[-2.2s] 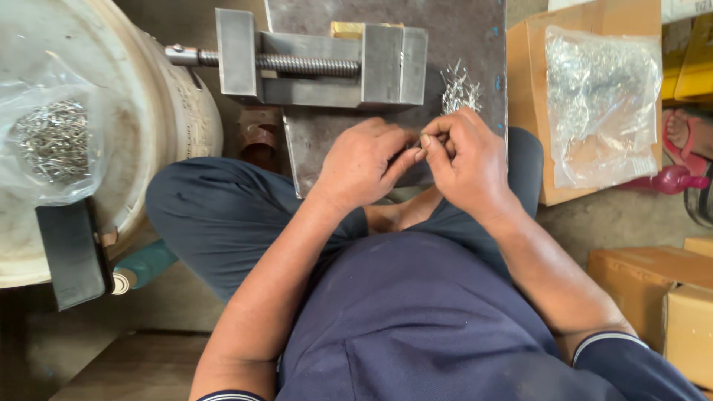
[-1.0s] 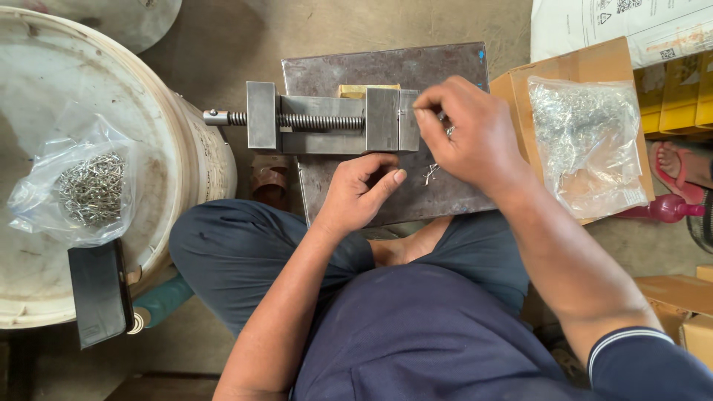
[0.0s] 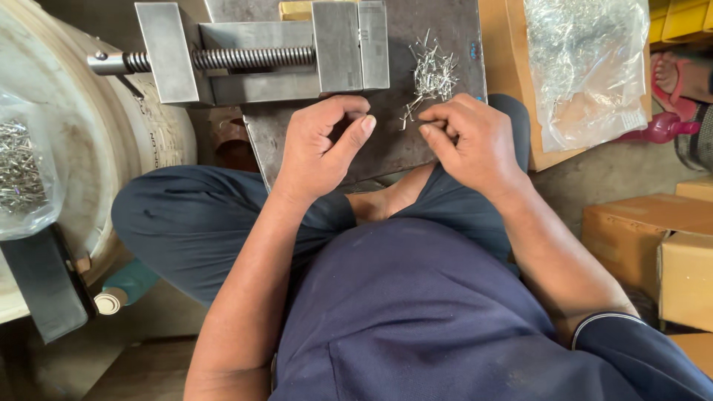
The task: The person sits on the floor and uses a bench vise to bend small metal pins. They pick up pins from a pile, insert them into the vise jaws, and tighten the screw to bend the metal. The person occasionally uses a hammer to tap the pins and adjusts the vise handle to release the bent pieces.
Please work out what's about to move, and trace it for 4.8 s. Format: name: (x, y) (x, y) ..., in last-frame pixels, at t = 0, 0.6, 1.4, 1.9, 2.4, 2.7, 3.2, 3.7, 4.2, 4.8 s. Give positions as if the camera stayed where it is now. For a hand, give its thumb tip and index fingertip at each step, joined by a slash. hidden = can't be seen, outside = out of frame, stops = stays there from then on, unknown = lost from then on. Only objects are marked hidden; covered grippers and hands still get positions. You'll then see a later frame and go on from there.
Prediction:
small metal pin: (419, 121) (392, 123) (368, 25) hidden hidden hidden hidden hidden hidden hidden
small metal pin: hidden hidden hidden hidden (408, 127) (413, 127) (380, 118) (378, 113) (375, 19) (367, 16)
left hand: (371, 119)/(367, 110) (388, 138)/(380, 129) (372, 121)/(370, 114) (375, 127)/(370, 118) (375, 125)/(368, 114) (376, 126)/(370, 113) (379, 128)/(379, 115) (368, 116)/(366, 138) (376, 123)/(374, 124) (378, 119)/(375, 120)
right hand: (424, 127)/(426, 115) (408, 120)/(405, 122) (377, 21)/(382, 15) (435, 94)/(432, 82) (413, 133)/(414, 124) (416, 127)/(420, 126) (397, 111)/(398, 119) (390, 116)/(385, 109) (388, 22)/(395, 18) (376, 18)/(378, 8)

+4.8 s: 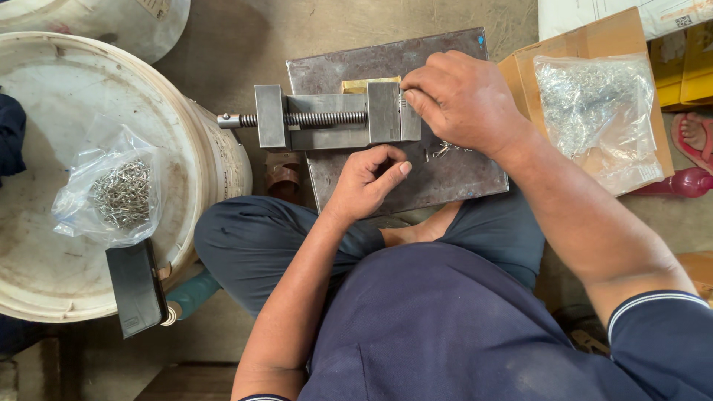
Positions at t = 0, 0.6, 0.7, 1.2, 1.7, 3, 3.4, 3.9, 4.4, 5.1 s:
small metal pin: hidden (425, 163) (425, 163) (424, 162) hidden (402, 91) (395, 91) hidden hidden hidden
small metal pin: hidden hidden hidden hidden hidden hidden hidden (440, 149) (426, 165) (423, 163)
right hand: (408, 95)/(409, 88) (429, 170)/(431, 163) (428, 167)/(431, 161) (427, 165)/(429, 161) (428, 162)/(432, 162) (408, 88)/(411, 83) (401, 91)/(401, 82) (449, 160)/(449, 151) (438, 169)/(436, 158) (427, 163)/(427, 158)

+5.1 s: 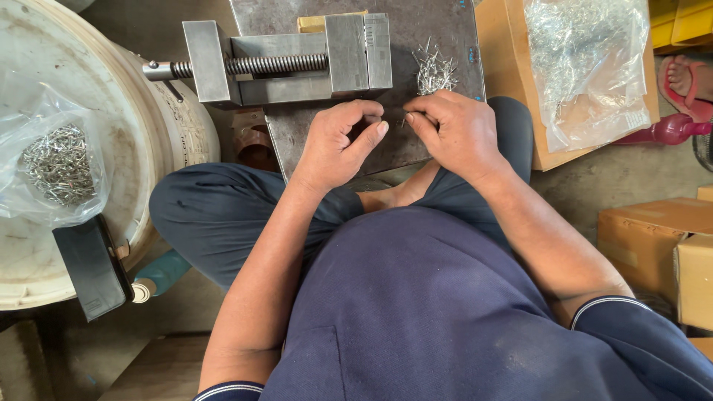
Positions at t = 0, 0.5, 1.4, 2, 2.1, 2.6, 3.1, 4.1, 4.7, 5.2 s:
small metal pin: (404, 116) (411, 115) (393, 120) (391, 122) (396, 95) (372, 41) (372, 42) hidden hidden hidden
left hand: (383, 127)/(379, 112) (382, 127)/(380, 112) (392, 140)/(387, 126) (390, 135)/(388, 119) (390, 135)/(385, 110) (388, 135)/(384, 114) (388, 134)/(384, 113) (381, 128)/(380, 111) stops
right hand: (409, 116)/(409, 110) (418, 111)/(416, 107) (397, 113)/(397, 109) (400, 122)/(402, 119) (408, 93)/(411, 89) (383, 38)/(388, 33) (382, 39)/(385, 33) (431, 89)/(432, 81) (420, 123)/(422, 118) (421, 126)/(423, 124)

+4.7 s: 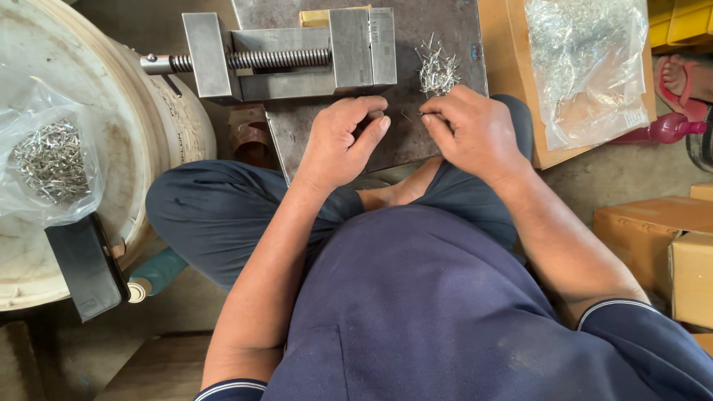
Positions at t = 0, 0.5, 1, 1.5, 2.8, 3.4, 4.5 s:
small metal pin: (422, 114) (421, 118) (388, 117) (388, 112) (375, 32) hidden hidden
left hand: (385, 122)/(383, 105) (388, 123)/(384, 104) (391, 128)/(387, 124) (390, 130)/(388, 127) (392, 132)/(388, 113) (387, 123)/(381, 104) (392, 145)/(389, 125)
right hand: (425, 117)/(426, 112) (425, 120)/(428, 119) (402, 110)/(403, 113) (401, 106)/(403, 102) (385, 31)/(392, 28) (394, 29)/(392, 16) (403, 122)/(406, 117)

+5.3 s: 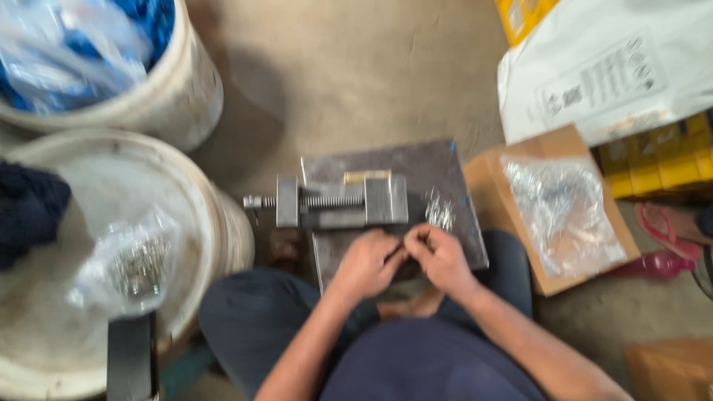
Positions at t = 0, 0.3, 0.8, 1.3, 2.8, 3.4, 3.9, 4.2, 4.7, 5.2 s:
small metal pin: hidden (406, 235) (402, 179) (394, 177) hidden hidden hidden hidden hidden hidden
small metal pin: hidden hidden hidden hidden (440, 232) (408, 242) (402, 238) (403, 239) (411, 221) (390, 189)
left hand: (405, 254)/(397, 252) (401, 245)/(394, 244) (405, 243)/(401, 233) (405, 243)/(400, 232) (404, 241)/(401, 231) (404, 250)/(401, 230) (405, 253)/(401, 242) (405, 248)/(391, 251) (403, 251)/(400, 236) (401, 251)/(398, 239)
right hand: (410, 242)/(407, 241) (411, 238)/(412, 231) (410, 179)/(414, 175) (399, 177)/(402, 173) (445, 235)/(444, 228) (416, 237)/(413, 239) (410, 236)/(407, 235) (413, 237)/(411, 237) (417, 220)/(420, 218) (396, 189)/(398, 186)

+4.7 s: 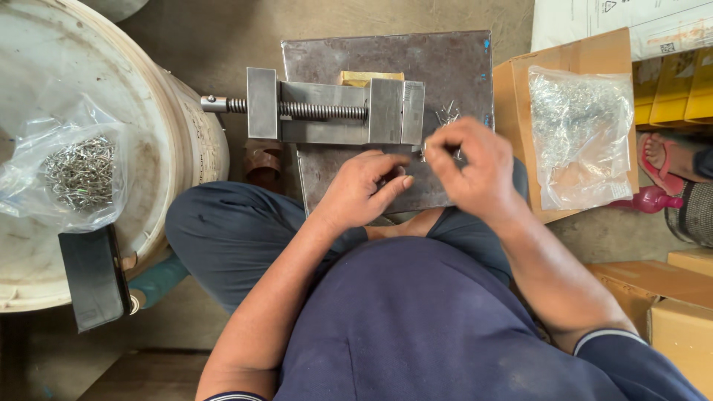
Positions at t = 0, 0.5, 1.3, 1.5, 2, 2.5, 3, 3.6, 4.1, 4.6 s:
small metal pin: (424, 148) (403, 104) hidden hidden hidden hidden hidden hidden hidden hidden
small metal pin: hidden hidden (452, 159) (451, 160) (435, 158) (409, 168) (402, 164) (406, 97) hidden hidden
right hand: (432, 147)/(436, 145) (411, 104)/(414, 100) (463, 164)/(465, 158) (459, 163)/(461, 156) (445, 159)/(442, 162) (420, 164)/(417, 171) (413, 161)/(414, 158) (415, 94)/(421, 89) (431, 103)/(431, 91) (438, 166)/(445, 155)

